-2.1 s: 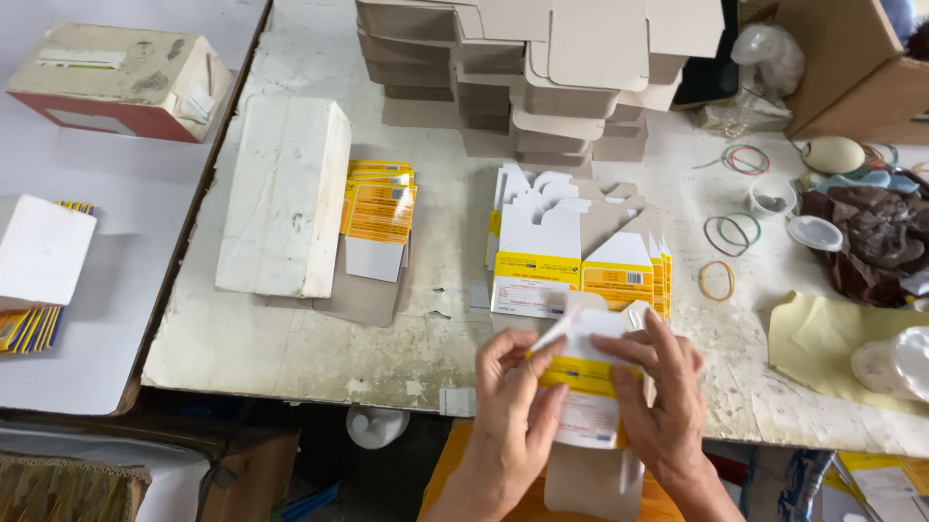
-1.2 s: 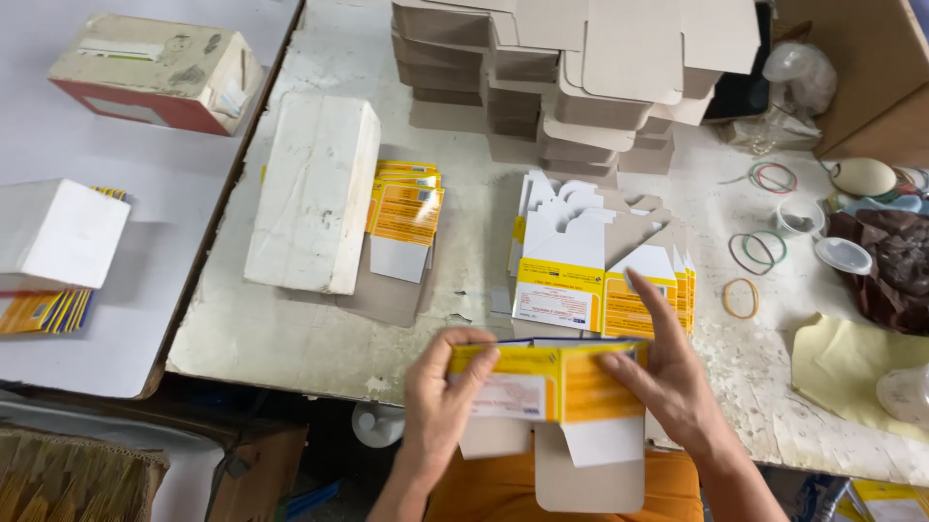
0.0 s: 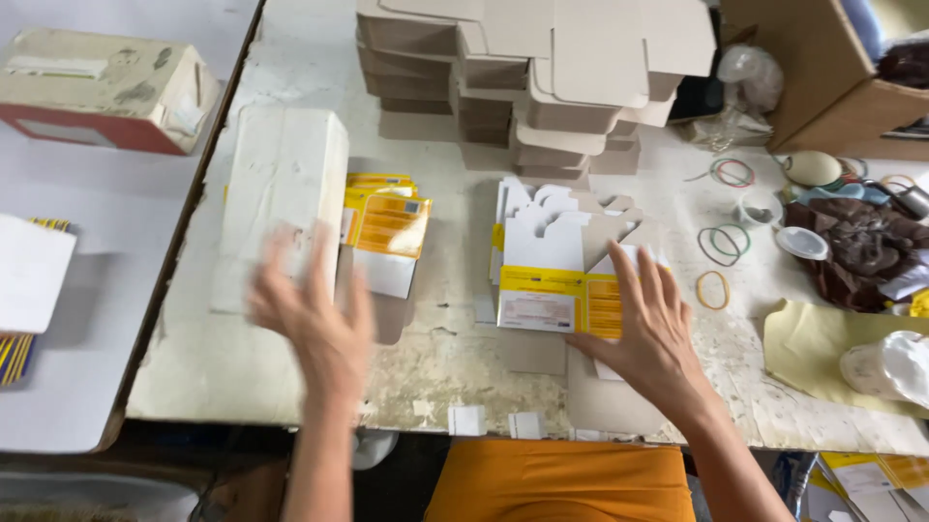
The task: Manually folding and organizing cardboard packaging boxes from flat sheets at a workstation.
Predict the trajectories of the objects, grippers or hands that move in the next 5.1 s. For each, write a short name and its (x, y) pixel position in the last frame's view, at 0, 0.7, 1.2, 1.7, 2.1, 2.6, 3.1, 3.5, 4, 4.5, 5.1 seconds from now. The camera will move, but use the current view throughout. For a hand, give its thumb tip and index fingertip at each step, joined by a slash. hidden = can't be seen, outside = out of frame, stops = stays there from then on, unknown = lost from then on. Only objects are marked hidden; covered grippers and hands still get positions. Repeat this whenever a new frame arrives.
yellow and white carton: (581, 302) (608, 340) (612, 397) (581, 405) (615, 405) (600, 364) (605, 384) (597, 382) (585, 376) (592, 384) (602, 394)
left hand: (373, 271)/(336, 231) (544, 344)/(528, 282) (565, 361)/(573, 329) (541, 373)/(547, 388) (564, 383)/(531, 320) (554, 352)/(549, 306) (583, 384)/(552, 329) (577, 390)/(542, 334) (571, 387)/(537, 348) (541, 362)/(536, 344) (538, 368)/(548, 368)
right hand: (565, 335)/(612, 234) (631, 348)/(701, 287) (657, 322)/(683, 263) (632, 366)/(667, 315) (647, 378)/(696, 304) outside (693, 337)/(677, 309) (691, 348)/(663, 312) (587, 338)/(550, 312) (623, 363)/(686, 309) (682, 336)/(721, 291)

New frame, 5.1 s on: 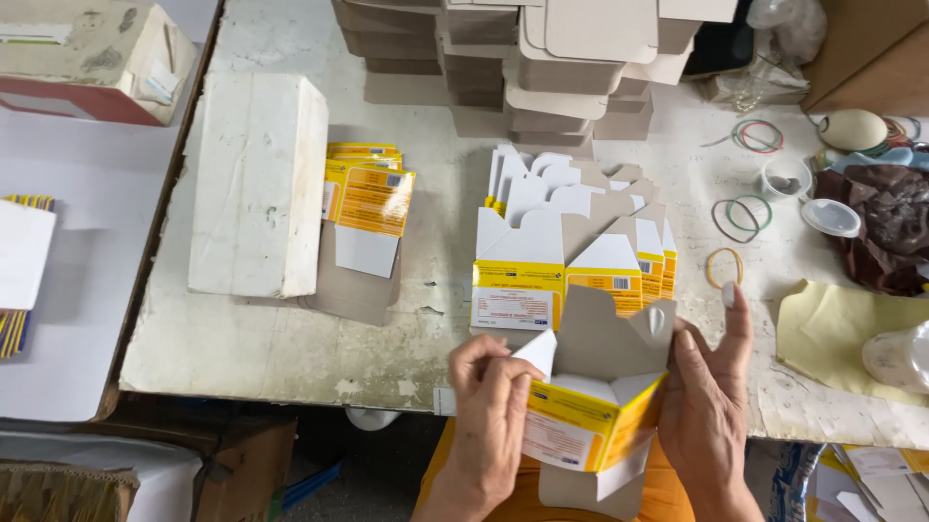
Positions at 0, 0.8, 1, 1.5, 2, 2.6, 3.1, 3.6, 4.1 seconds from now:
yellow and white carton: (592, 406) (460, 273) (423, 230) (356, 225) (379, 223) stops
yellow and white carton: (559, 276) (559, 276) (559, 276) (559, 276) (580, 322) (601, 394) (616, 389) (631, 376) (628, 379)
left hand: (523, 376)/(533, 376) (326, 275)/(234, 221) (299, 256)/(214, 192) (294, 259)/(224, 199) (540, 353)/(496, 288) (559, 360)/(572, 313) (578, 361)/(582, 371) (594, 365)/(595, 355) (581, 360)/(585, 369)
right hand: (688, 345)/(738, 293) (512, 220)/(534, 145) (460, 170)/(482, 110) (409, 197)/(449, 104) (624, 344)/(685, 281) (649, 347)/(692, 275) (658, 336)/(673, 282) (686, 321)/(688, 274) (685, 326)/(674, 276)

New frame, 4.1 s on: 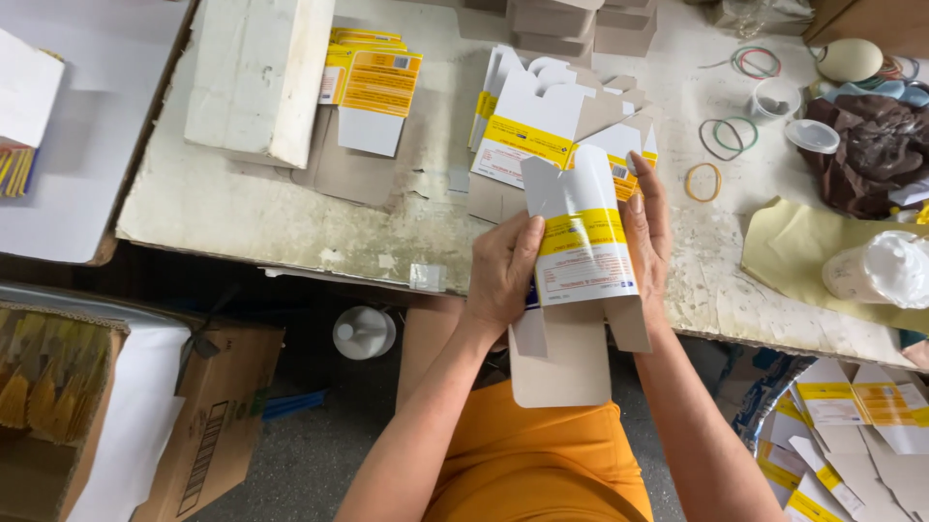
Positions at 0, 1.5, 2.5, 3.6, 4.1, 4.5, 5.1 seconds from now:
yellow and white carton: (581, 254) (521, 257) (563, 237) (551, 232) (551, 233) (554, 246) (538, 282)
left hand: (534, 219)/(542, 241) (475, 226)/(515, 217) (508, 239)/(510, 187) (544, 277)/(509, 216) (517, 231)/(514, 207) (514, 232)/(521, 205) (495, 238)/(487, 237)
right hand: (636, 198)/(635, 158) (578, 227)/(593, 167) (887, 266)/(884, 207) (559, 209)/(527, 180) (581, 231)/(633, 172) (600, 226)/(626, 175) (589, 241)/(611, 175)

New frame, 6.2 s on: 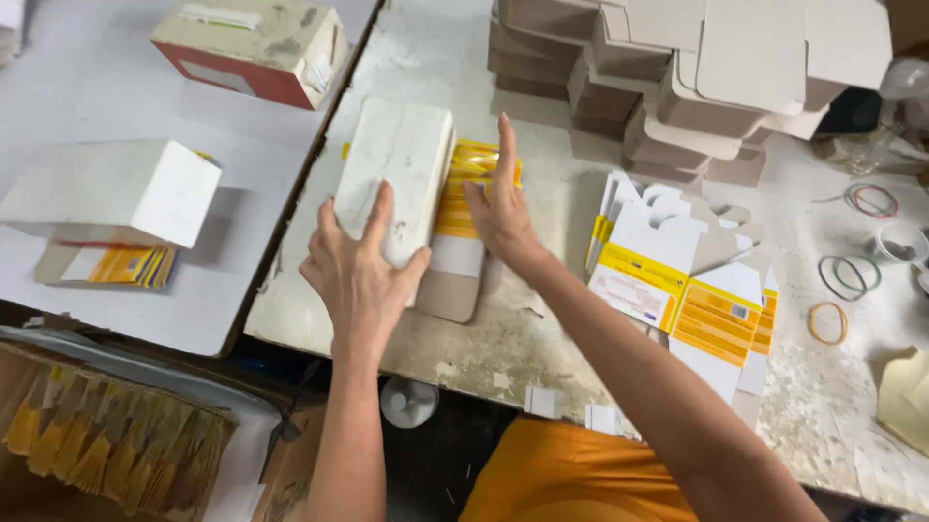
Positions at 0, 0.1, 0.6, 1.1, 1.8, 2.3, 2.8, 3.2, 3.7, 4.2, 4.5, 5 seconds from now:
yellow and white carton: (679, 302) (679, 302) (689, 306) (693, 372) (664, 399) (688, 375) (663, 373) (663, 384) (657, 382) (685, 394) (685, 417) (632, 388)
left hand: (426, 262)/(387, 193) (422, 255)/(380, 189) (632, 310)/(616, 253) (653, 342)/(665, 282) (634, 349)/(625, 361) (644, 346)/(626, 284) (655, 389)/(619, 316) (650, 395)/(618, 323) (639, 393)/(604, 347) (641, 377)/(655, 338) (620, 369)/(627, 368) (570, 346)/(561, 341)
right hand: (469, 184)/(508, 118) (492, 209)/(530, 128) (685, 336)/(776, 275) (728, 315)/(802, 245) (738, 367)/(792, 319) (727, 363)/(801, 296) (784, 358)/(747, 317) (770, 355)/(727, 330) (680, 367)/(645, 329) (718, 362)/(760, 318) (799, 361)/(848, 324) (676, 351)/(712, 271)

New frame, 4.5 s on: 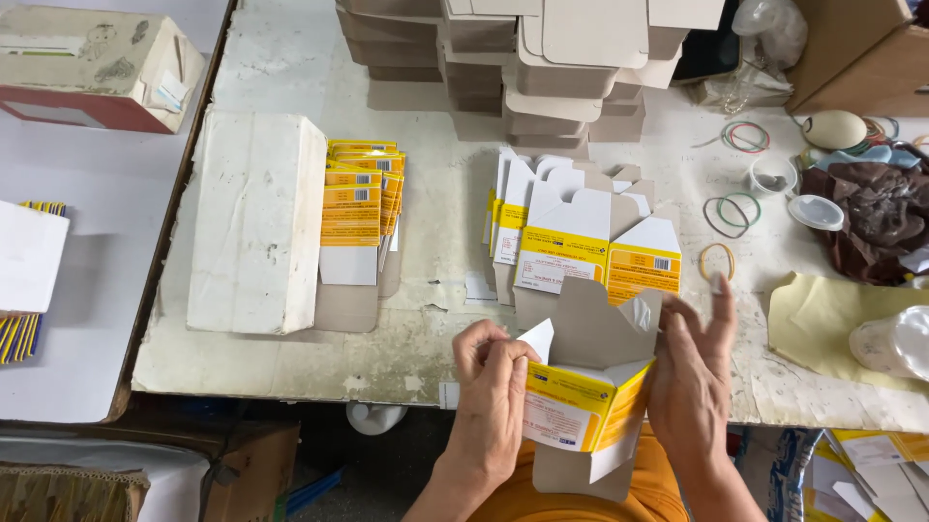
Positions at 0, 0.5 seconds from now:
yellow and white carton: (588, 394) (536, 375)
left hand: (519, 360)/(527, 357) (472, 344)/(466, 339)
right hand: (683, 323)/(725, 279) (572, 332)/(597, 247)

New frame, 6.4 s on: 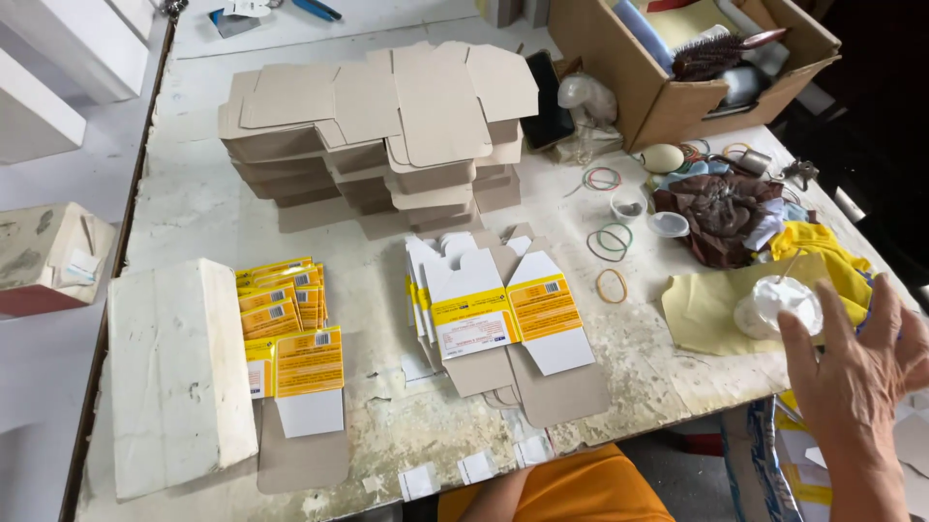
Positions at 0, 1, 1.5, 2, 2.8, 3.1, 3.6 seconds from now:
yellow and white carton: (511, 319) (511, 319) (511, 319) (508, 303) (527, 386) (535, 390) (515, 391)
right hand: (782, 327)/(817, 307) (763, 307)/(785, 286) (689, 286)/(703, 244) (518, 320)/(547, 232) (539, 320)/(571, 253) (556, 300)/(584, 245) (530, 356)/(572, 283)

